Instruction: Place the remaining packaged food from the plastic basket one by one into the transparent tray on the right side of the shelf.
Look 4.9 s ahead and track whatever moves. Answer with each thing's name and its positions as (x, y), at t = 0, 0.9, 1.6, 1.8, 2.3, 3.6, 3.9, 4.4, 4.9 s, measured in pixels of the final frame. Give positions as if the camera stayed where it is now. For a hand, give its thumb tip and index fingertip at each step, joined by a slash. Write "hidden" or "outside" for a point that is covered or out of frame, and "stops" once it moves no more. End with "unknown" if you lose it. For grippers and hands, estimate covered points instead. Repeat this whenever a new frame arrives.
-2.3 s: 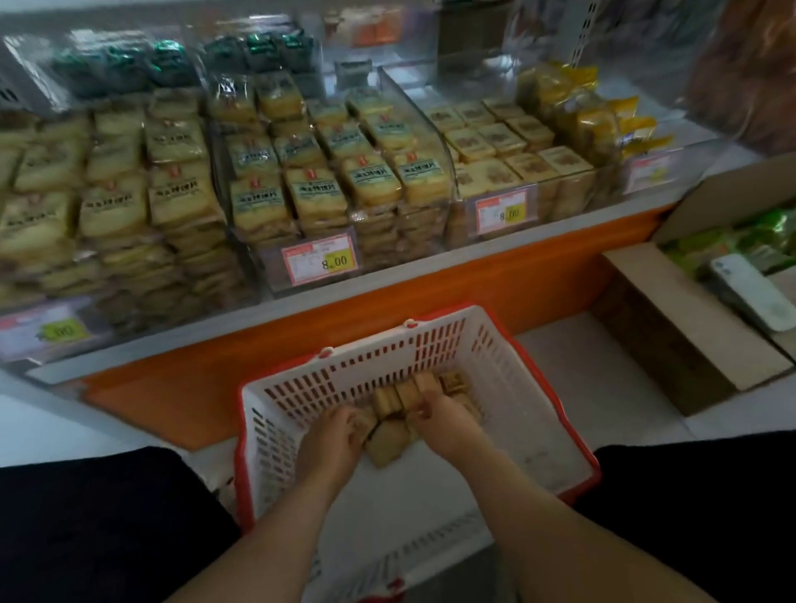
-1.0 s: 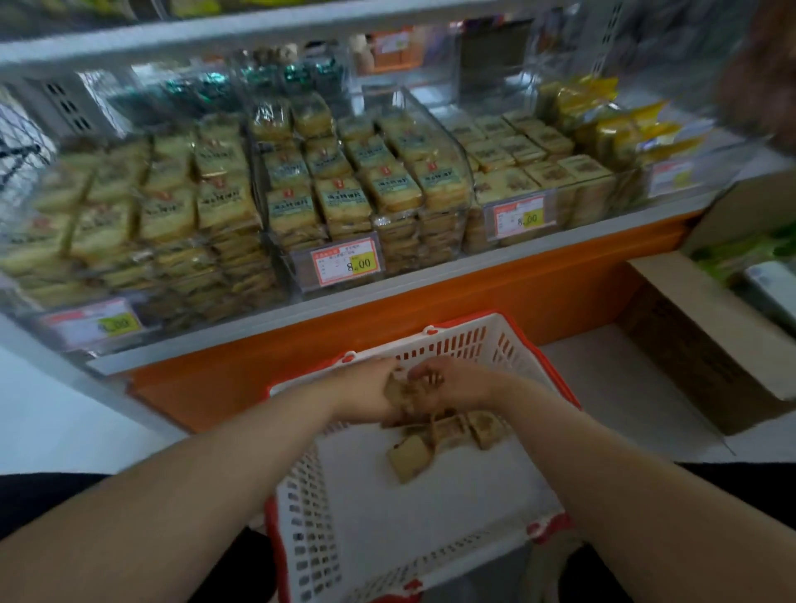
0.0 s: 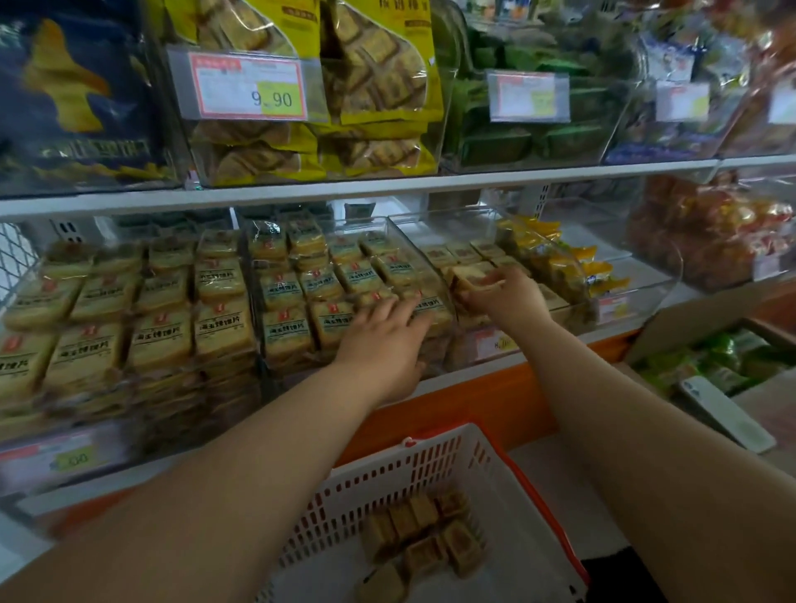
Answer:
small wrapped tan cake: (470, 281) (440, 270) (418, 242) stops
small wrapped tan cake: (382, 584) (382, 584) (382, 584) (382, 584) (382, 584) (432, 512) (453, 442) (490, 317) (463, 264)
left hand: (425, 352)/(432, 300) (429, 337)/(433, 287) (425, 341)/(434, 289) (419, 339)/(432, 293) (411, 456)/(420, 445) (405, 484)/(430, 523) (441, 430)/(432, 425) (433, 298)/(439, 318) (447, 355)/(454, 301)
right hand: (459, 292)/(483, 281) (434, 266)/(441, 267) (431, 275)/(426, 268) (442, 275)/(442, 264) (457, 418)/(453, 410) (445, 512)/(440, 488) (468, 454)/(467, 426) (493, 347)/(501, 304) (461, 261)/(476, 248)

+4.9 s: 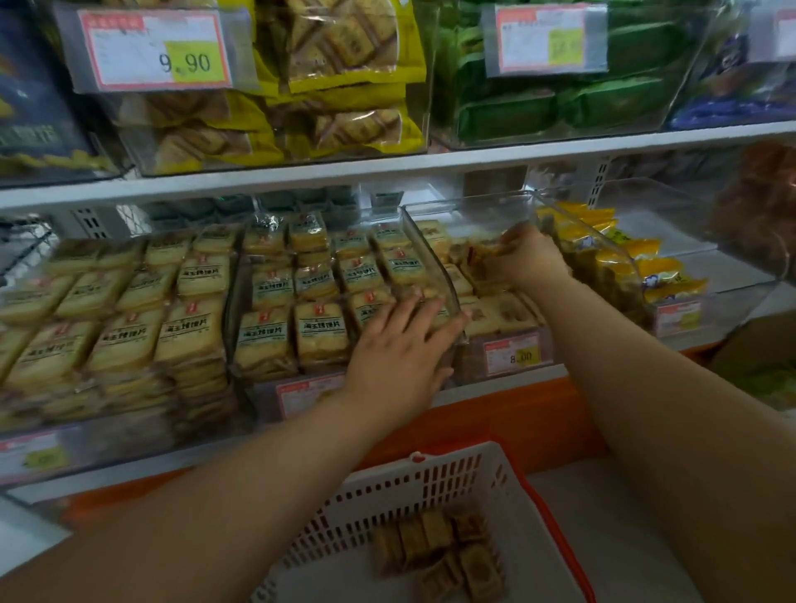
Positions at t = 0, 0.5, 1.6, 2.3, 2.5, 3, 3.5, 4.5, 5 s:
small wrapped tan cake: (481, 260) (462, 233) stops
small wrapped tan cake: (388, 547) (388, 547) (388, 547) (375, 563) (385, 574) (421, 501) (522, 294) (493, 230) (496, 233)
left hand: (450, 367)/(461, 305) (470, 375)/(462, 305) (413, 519)/(415, 506) (377, 578)/(370, 543) (375, 599)/(373, 554) (425, 538)/(418, 488) (463, 352)/(474, 285) (465, 329)/(471, 276) (463, 350)/(470, 291)
right hand: (479, 256)/(500, 240) (471, 256)/(474, 228) (473, 510)/(466, 509) outside/(427, 602) (437, 583)/(434, 590) (435, 526)/(429, 476) (543, 315)/(544, 276) (495, 253)/(507, 232) (523, 266)/(513, 238)

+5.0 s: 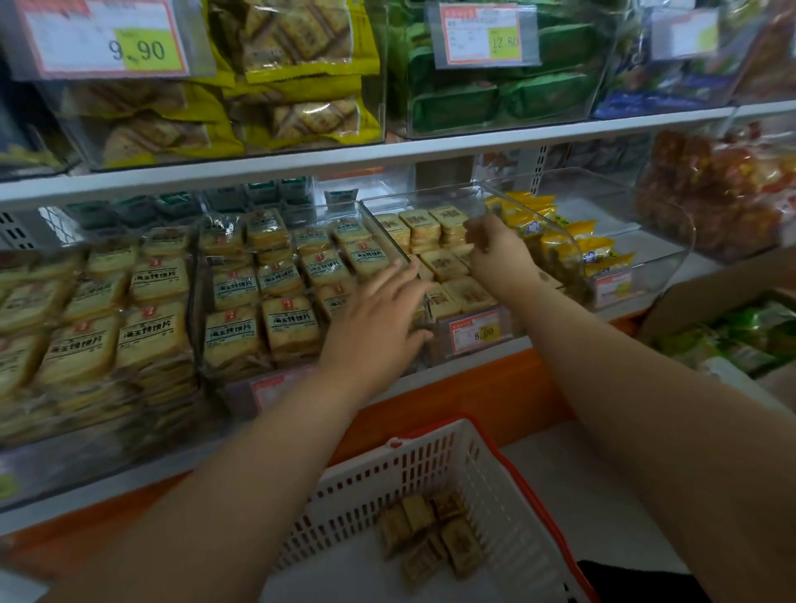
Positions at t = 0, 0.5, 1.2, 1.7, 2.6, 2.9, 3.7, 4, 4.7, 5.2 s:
small wrapped tan cake: (418, 512) (418, 512) (393, 534) (375, 551) (387, 545) (401, 487) (520, 227) (498, 210) (480, 214) (479, 215)
left hand: (432, 330)/(434, 274) (394, 514)/(396, 505) (351, 584)/(348, 559) outside/(321, 558) (384, 580)/(376, 516) (415, 527)/(395, 476) (445, 318)/(432, 263) (448, 319)/(436, 260) (450, 316)/(438, 260) (433, 389)/(439, 371)
right hand: (479, 249)/(467, 224) (462, 472)/(455, 472) (391, 544)/(381, 510) (378, 576)/(379, 550) (395, 524)/(392, 525) (423, 497)/(406, 461) (507, 235)/(546, 228) (504, 229)/(530, 215) (465, 245)/(487, 225) (459, 305)/(462, 297)

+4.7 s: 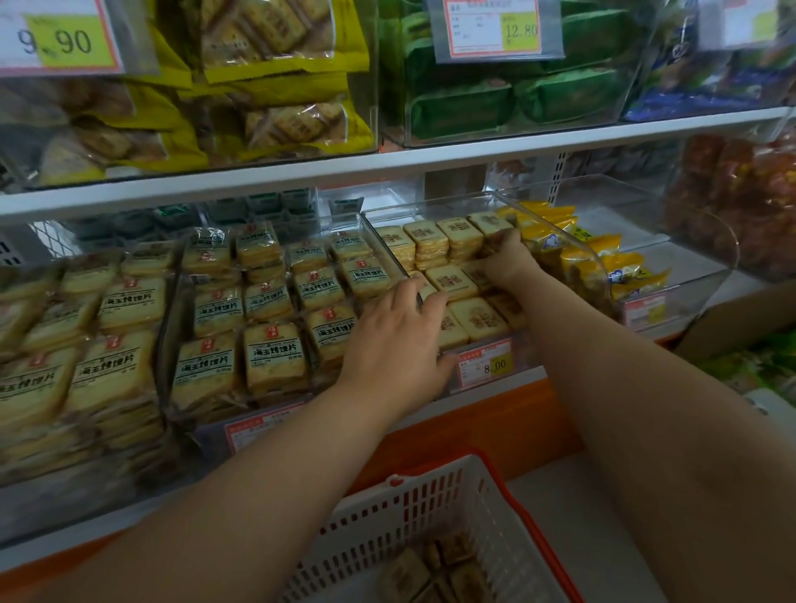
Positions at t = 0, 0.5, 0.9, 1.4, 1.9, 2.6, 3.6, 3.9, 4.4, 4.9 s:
small wrapped tan cake: outside outside outside outside outside (431, 502) (423, 275) (418, 268) stops
left hand: (456, 347)/(443, 283) (434, 435)/(442, 414) (367, 598)/(367, 582) outside/(368, 598) outside/(374, 581) (416, 493)/(409, 466) (377, 369)/(382, 318) (376, 368)/(381, 317) (381, 394)/(394, 347) outside/(372, 577)
right hand: (475, 262)/(501, 239) (466, 338)/(469, 329) (435, 560)/(442, 547) outside/(448, 570) outside/(370, 559) (465, 466)/(424, 440) (420, 270)/(439, 271) (427, 279)/(434, 267) (464, 288)/(463, 285) (412, 527)/(412, 523)

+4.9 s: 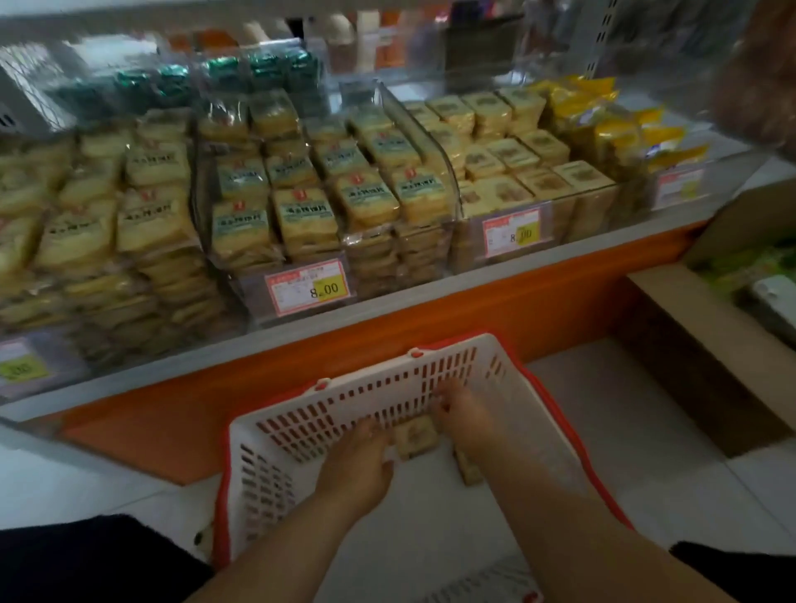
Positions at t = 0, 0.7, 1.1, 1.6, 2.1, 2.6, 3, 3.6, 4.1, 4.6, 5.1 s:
small wrapped tan cake: (414, 435) (410, 467) (409, 405) (496, 203) (502, 146) (480, 129) stops
small wrapped tan cake: (460, 420) (460, 420) (460, 420) (460, 420) (460, 420) (460, 420) (460, 420) (460, 420) (437, 432) (409, 446) (459, 361)
left hand: (394, 452)/(396, 429) (381, 462)/(369, 450) (398, 397)/(387, 381) (473, 186)/(454, 167) (455, 210)/(458, 141) (454, 209)/(460, 143) (457, 251)/(477, 196) (415, 448)/(420, 427) (399, 448)/(402, 426) (396, 435)/(394, 427) (431, 345)/(427, 342)
right hand: (431, 391)/(431, 389) (424, 483)/(420, 449) (407, 435)/(409, 372) (504, 247)/(512, 173) (487, 149)/(523, 143) (469, 142)/(507, 117) (520, 159)/(527, 137) (464, 396)/(468, 395) (427, 445)/(437, 438) (427, 457)/(401, 420) (473, 403)/(460, 331)

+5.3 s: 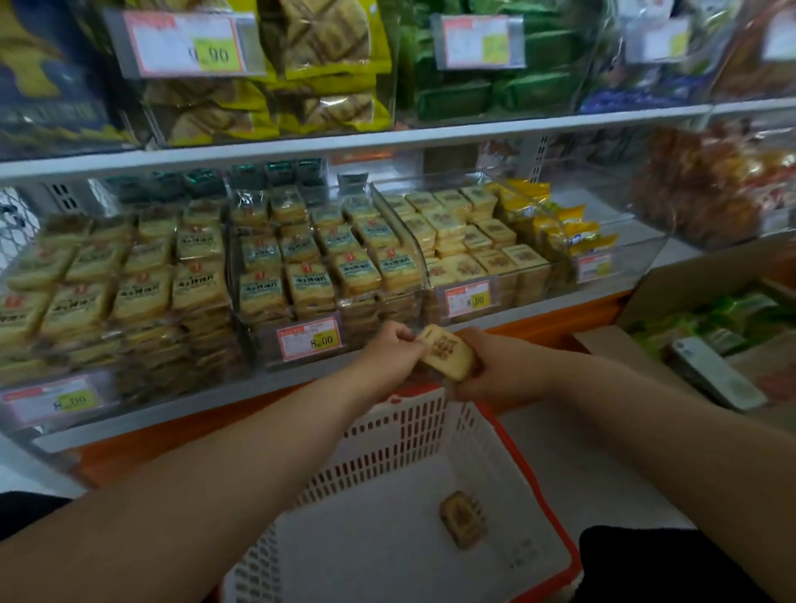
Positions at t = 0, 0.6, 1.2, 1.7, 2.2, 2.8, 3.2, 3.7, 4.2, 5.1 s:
small wrapped tan cake: (445, 353) (504, 214) (475, 220) stops
small wrapped tan cake: (463, 520) (463, 520) (463, 520) (463, 520) (463, 520) (439, 502) (423, 490) (469, 343) (535, 213) (501, 209)
left hand: (422, 340)/(416, 338) (427, 295)/(426, 250) (435, 298)/(430, 249) (429, 315)/(432, 260) (431, 461)/(432, 430) (413, 489)/(409, 467) (404, 458)/(390, 453) (442, 326)/(449, 324) (473, 214)/(467, 195) (475, 227)/(461, 203)
right hand: (444, 393)/(442, 348) (493, 234)/(514, 222) (465, 236)/(480, 235) (498, 231)/(501, 211) (458, 420)/(451, 416) (439, 531)/(438, 509) (410, 500)/(413, 453) (475, 368)/(481, 323) (525, 234)/(547, 215) (516, 234)/(516, 216)

